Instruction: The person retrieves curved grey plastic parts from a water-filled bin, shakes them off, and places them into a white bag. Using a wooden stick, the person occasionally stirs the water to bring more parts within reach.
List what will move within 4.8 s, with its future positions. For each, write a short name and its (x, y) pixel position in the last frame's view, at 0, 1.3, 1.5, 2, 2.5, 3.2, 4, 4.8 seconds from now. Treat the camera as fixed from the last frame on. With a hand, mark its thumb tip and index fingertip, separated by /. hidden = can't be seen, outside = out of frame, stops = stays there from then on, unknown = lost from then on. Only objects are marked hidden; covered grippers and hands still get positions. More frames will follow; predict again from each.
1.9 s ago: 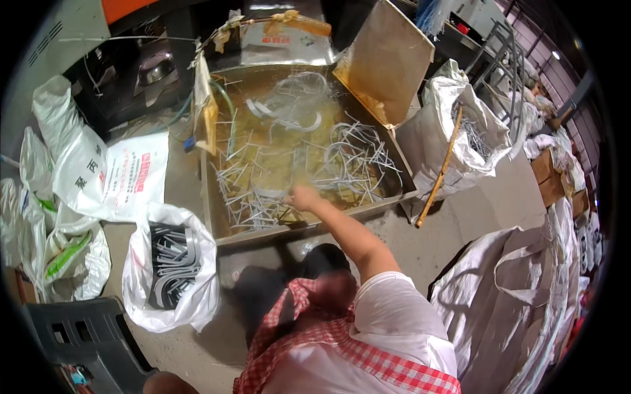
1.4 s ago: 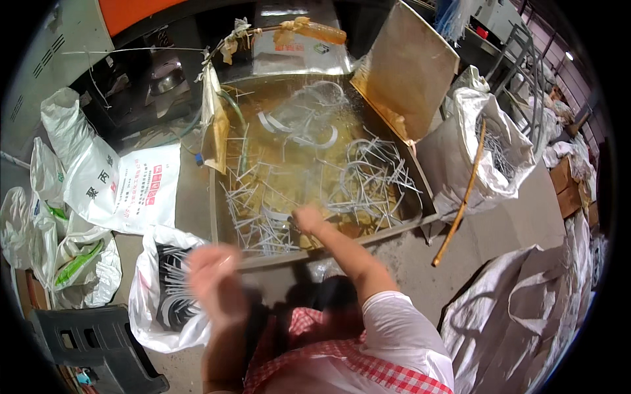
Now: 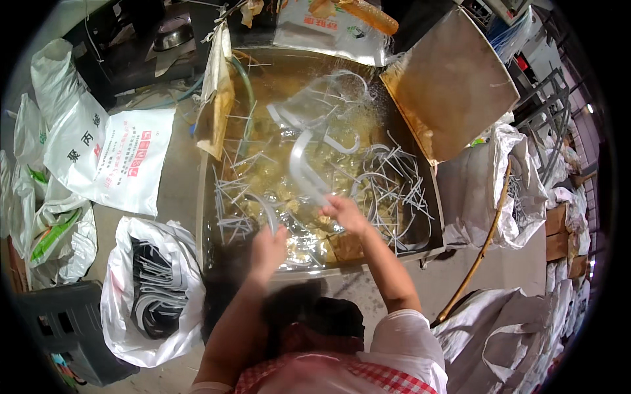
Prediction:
bunch of curved grey plastic handles: (304, 172) (322, 176) (326, 236) (298, 215) (306, 205) (311, 228) (249, 206) (293, 209)
left hand: (282, 228)/(277, 228) (307, 228)/(284, 189) (295, 226)/(296, 202) (272, 211)/(277, 211) (273, 219)/(281, 214) (303, 234)/(307, 230) (278, 219)/(274, 212) (303, 237)/(301, 229)
right hand: (323, 210)/(319, 204) (360, 219)/(357, 202) (359, 233)/(344, 222) (358, 203)/(362, 199) (378, 202)/(376, 201) (339, 206)/(338, 208) (335, 206)/(355, 191) (331, 225)/(326, 208)

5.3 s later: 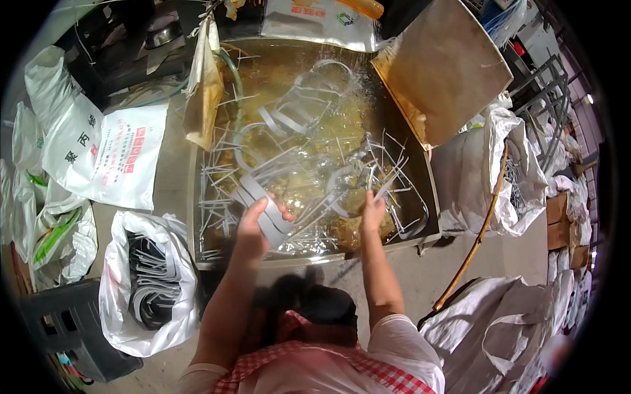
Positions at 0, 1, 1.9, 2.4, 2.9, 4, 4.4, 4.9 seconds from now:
bunch of curved grey plastic handles: (266, 212) (260, 190) (281, 189) (285, 208) (290, 206) (284, 154) (249, 150) (250, 156)
left hand: (264, 204)/(274, 191) (269, 218)/(272, 187) (307, 230)/(303, 216) (271, 205)/(296, 192) (307, 256)/(318, 228) (271, 195)/(263, 180) (256, 197)/(252, 187) (247, 197)/(234, 184)
right hand: (370, 191)/(368, 197) (339, 190)/(321, 193) (350, 158)/(357, 151) (301, 231)/(297, 218) (301, 175)/(287, 141) (313, 176)/(319, 154) (308, 196)/(300, 173) (415, 173)/(419, 173)

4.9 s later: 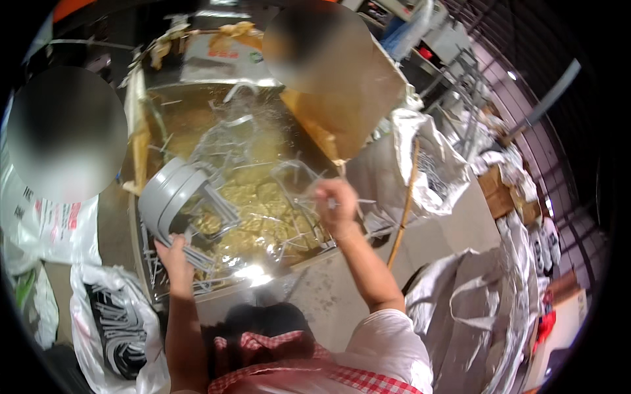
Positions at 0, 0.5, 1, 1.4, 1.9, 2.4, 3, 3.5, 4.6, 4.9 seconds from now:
bunch of curved grey plastic handles: (179, 200) (221, 199) (78, 289) (92, 319) (131, 322) (125, 342) stops
bunch of curved grey plastic handles: hidden hidden hidden hidden hidden hidden (311, 210) (200, 238) (187, 222) (180, 252)
left hand: (183, 237)/(169, 228) (194, 255)/(157, 233) (75, 322)/(52, 308) (73, 318)/(60, 303) (127, 315)/(126, 314) (113, 343)/(98, 322) (261, 266)/(264, 266) (197, 240)/(199, 234) (214, 247)/(205, 238) (182, 246)/(179, 240)
right hand: (317, 189)/(320, 187) (255, 216)/(249, 186) (115, 301)/(111, 288) (164, 346)/(157, 346) (155, 350)/(147, 353) (278, 224)/(286, 216) (308, 206)/(306, 208) (285, 224)/(285, 224) (219, 171)/(223, 158) (181, 197)/(184, 172)

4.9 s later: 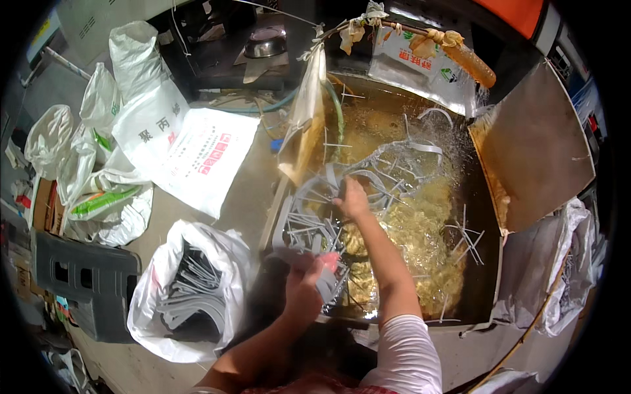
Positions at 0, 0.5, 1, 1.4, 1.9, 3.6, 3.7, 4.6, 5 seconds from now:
bunch of curved grey plastic handles: (315, 271) (317, 248) (348, 261) (337, 257) (405, 265) (366, 267) (365, 269) (357, 253) (325, 263)
left hand: (322, 267)/(321, 256) (346, 276)/(346, 258) (360, 275)/(361, 261) (352, 283)/(354, 277) (404, 315)/(394, 308) (360, 254)/(364, 248) (361, 256)/(364, 248) (381, 287)/(380, 267) (340, 261)/(342, 240)
right hand: (336, 199)/(349, 174) (398, 198)/(408, 191) (361, 304)/(368, 279) (417, 236)/(411, 241) (401, 297)/(408, 272) (427, 250)/(433, 248) (426, 250)/(433, 246) (381, 246)/(377, 233) (396, 238)/(399, 238)

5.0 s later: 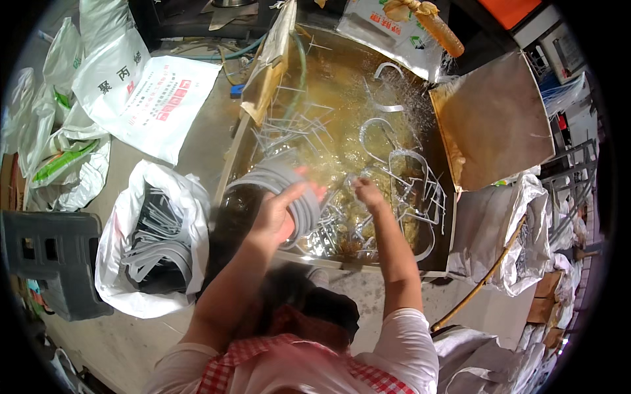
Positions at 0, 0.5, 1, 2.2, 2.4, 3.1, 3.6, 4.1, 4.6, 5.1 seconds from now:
bunch of curved grey plastic handles: (283, 192) (268, 168) (300, 191) (279, 163) (317, 195) (343, 234) (327, 211) (336, 151) (307, 130) (303, 129)
left hand: (299, 188)/(299, 171) (314, 201)/(306, 172) (312, 215)/(320, 187) (319, 207)/(318, 193) (332, 236)/(341, 205) (337, 267)/(360, 247) (309, 190)/(304, 187) (308, 189)/(299, 175) (298, 180)/(297, 166) (288, 175)/(284, 159)
right hand: (347, 181)/(350, 181) (371, 185)/(363, 176) (343, 163)/(343, 135) (394, 183)/(399, 173) (358, 179)/(345, 155) (334, 196)/(323, 174) (338, 190)/(332, 176) (357, 183)/(362, 168) (369, 201)/(341, 186) (362, 202)/(349, 189)

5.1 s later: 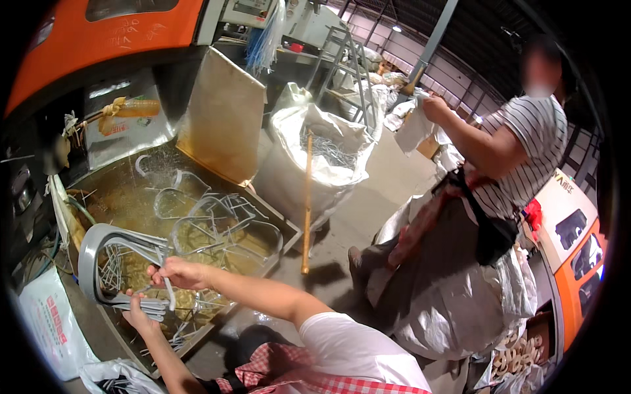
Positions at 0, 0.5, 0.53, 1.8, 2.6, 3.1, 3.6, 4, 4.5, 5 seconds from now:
bunch of curved grey plastic handles: (110, 261) (99, 267) (96, 267) (143, 280) stops
left hand: (137, 294)/(127, 288) (119, 306)/(100, 301) (119, 306)/(99, 302) (167, 301)/(168, 306) stops
right hand: (162, 268)/(154, 268) (205, 271)/(199, 265) (208, 265)/(203, 258) (258, 308)/(246, 284) (258, 306)/(246, 283) (259, 303)/(246, 284) (259, 303)/(247, 284) (259, 306)/(245, 283) stops

